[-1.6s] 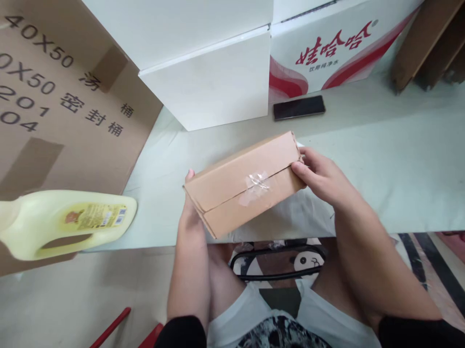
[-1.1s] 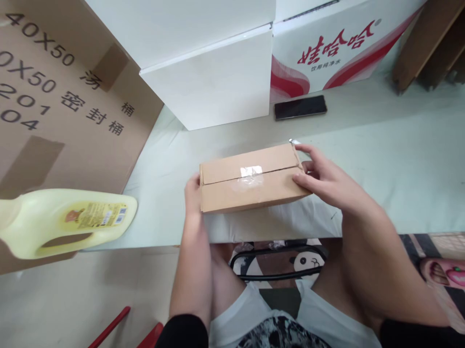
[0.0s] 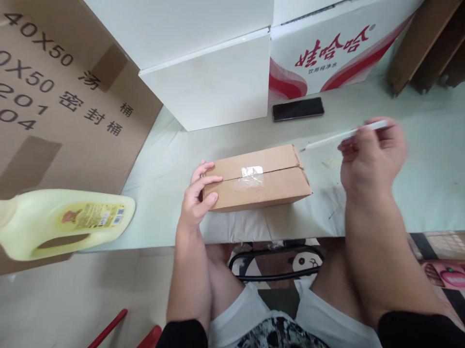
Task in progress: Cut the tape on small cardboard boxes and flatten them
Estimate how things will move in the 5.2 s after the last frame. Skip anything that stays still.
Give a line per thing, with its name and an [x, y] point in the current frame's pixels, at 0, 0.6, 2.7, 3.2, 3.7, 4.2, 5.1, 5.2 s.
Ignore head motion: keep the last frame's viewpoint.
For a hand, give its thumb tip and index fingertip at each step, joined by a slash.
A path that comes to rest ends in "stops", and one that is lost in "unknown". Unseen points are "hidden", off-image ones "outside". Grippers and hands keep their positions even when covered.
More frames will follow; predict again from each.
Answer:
small brown cardboard box with torn patch: [254, 180] [275, 181] [274, 179] [274, 175] [274, 178] [277, 186] [257, 178] [257, 179]
white utility knife: [345, 136] [315, 162] hidden [332, 158] [328, 151] [328, 151] [310, 147] [327, 122]
left hand: [217, 194]/[221, 181] [238, 200]/[245, 185] [234, 198]/[232, 185] [238, 199]/[232, 175] [234, 191]/[235, 178] [253, 218]/[246, 186] [239, 208]/[228, 181] [239, 208]/[228, 180]
right hand: [354, 132]/[365, 127] [321, 151]/[328, 151] unknown

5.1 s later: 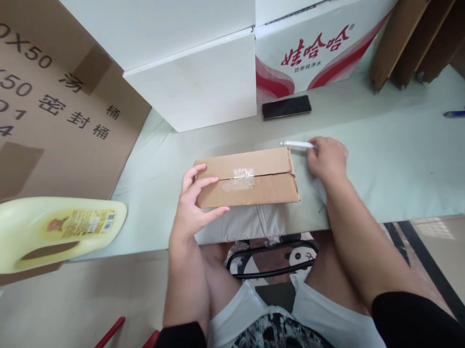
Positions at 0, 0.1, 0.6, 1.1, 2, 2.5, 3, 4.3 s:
small brown cardboard box with torn patch: [246, 178] [246, 178] [249, 179] [255, 179] [261, 183] [261, 180] [263, 184] [249, 172]
white utility knife: [299, 145] [312, 121] [300, 125] [292, 172] [301, 179] [337, 179] [351, 187] [363, 109]
left hand: [229, 208]/[217, 181] [229, 208]/[217, 180] [233, 208]/[220, 180] [237, 209]/[225, 182] [241, 211]/[230, 183] [240, 210]/[228, 183] [241, 213]/[229, 185] [230, 204]/[203, 181]
right hand: [310, 149]/[307, 147] [316, 135]/[308, 141] [307, 134]/[307, 138] [295, 170]/[293, 173] [306, 181]/[305, 187] [342, 178]/[339, 188] [351, 191]/[349, 186] [327, 151]/[313, 151]

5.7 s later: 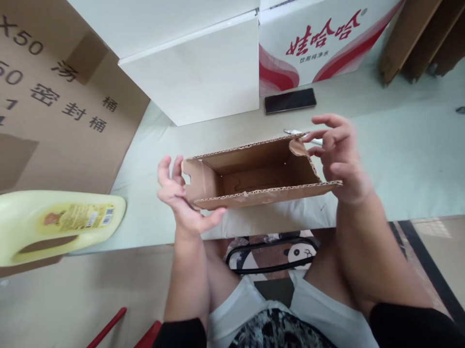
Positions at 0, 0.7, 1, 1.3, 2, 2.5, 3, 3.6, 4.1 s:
small brown cardboard box with torn patch: [256, 174] [261, 180] [237, 163] [211, 153] [238, 162] [262, 142] [256, 145] [249, 144] [212, 170]
left hand: [232, 219]/[187, 191] [226, 225]/[182, 161] [197, 191]/[170, 155] [164, 166]/[181, 163] [182, 164]/[197, 161] [214, 179]/[199, 151] [240, 186]/[207, 152] [204, 181]/[180, 155] [173, 180]/[181, 166]
right hand: [320, 168]/[307, 155] [320, 178]/[293, 184] [328, 138]/[316, 125] [299, 155]/[297, 142] [278, 170]/[273, 141] [283, 152]/[289, 139] [285, 155]/[283, 144] [287, 149]/[292, 129] [261, 190]/[251, 170]

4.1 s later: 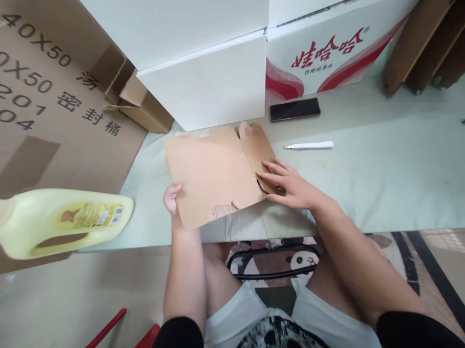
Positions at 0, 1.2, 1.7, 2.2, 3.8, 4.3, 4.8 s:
small brown cardboard box with torn patch: [219, 174] outside outside outside outside stops
white utility knife: [310, 146] [310, 146] [310, 146] [310, 146] [261, 157] [279, 138] [324, 118]
small brown cardboard box: [142, 101] [142, 101] [142, 101] [142, 101] hidden [131, 146] [234, 175]
left hand: [181, 183]/[189, 170] [188, 171]/[187, 173] [197, 166]/[196, 167] [201, 166]/[199, 168] unknown
right hand: [265, 195]/[256, 175] [429, 126]/[462, 123] unknown

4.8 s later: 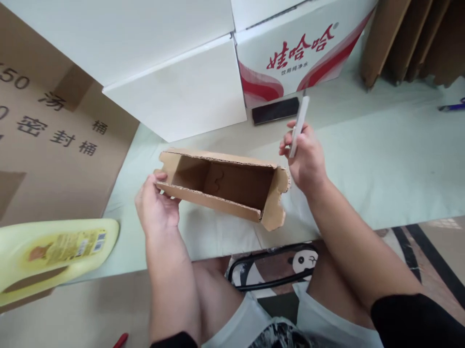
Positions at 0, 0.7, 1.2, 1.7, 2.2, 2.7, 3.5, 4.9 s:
white utility knife: [299, 126] [304, 164] [294, 148] [293, 142] [266, 171] [300, 150] [299, 141] [270, 159]
small brown cardboard box: [222, 187] [219, 197] [225, 177] [226, 178] [222, 179] [222, 191] [211, 160] [235, 174]
left hand: [160, 172]/[164, 179] [157, 196]/[163, 177] [164, 194]/[162, 174] [173, 200]/[186, 182] [161, 193]/[183, 211] [188, 190]/[169, 172] [180, 197]/[177, 174] unknown
right hand: [293, 135]/[288, 129] [297, 166]/[283, 166] [281, 157]/[272, 160] [280, 162]/[263, 140] [262, 176]/[248, 156] [277, 164]/[271, 159] [281, 150]/[278, 146] [262, 170]/[257, 164]

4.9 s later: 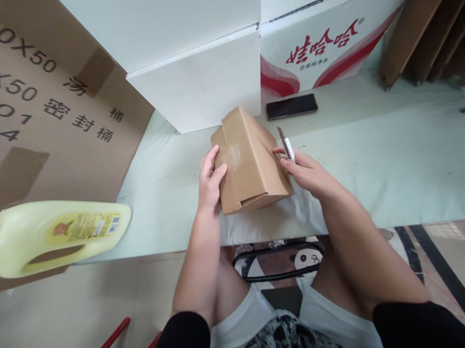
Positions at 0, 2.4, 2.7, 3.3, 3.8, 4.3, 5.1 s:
white utility knife: [288, 148] [278, 155] [301, 125] [305, 165] [306, 177] [298, 175] [303, 190]
small brown cardboard box: [251, 162] [249, 162] [254, 164] [266, 170] [262, 170] stops
right hand: [277, 160]/[271, 154] [274, 167]/[272, 167] [314, 145]/[316, 123] [296, 166]/[298, 163] [283, 177]/[291, 176] [283, 174]/[273, 167] [285, 186]/[280, 185]

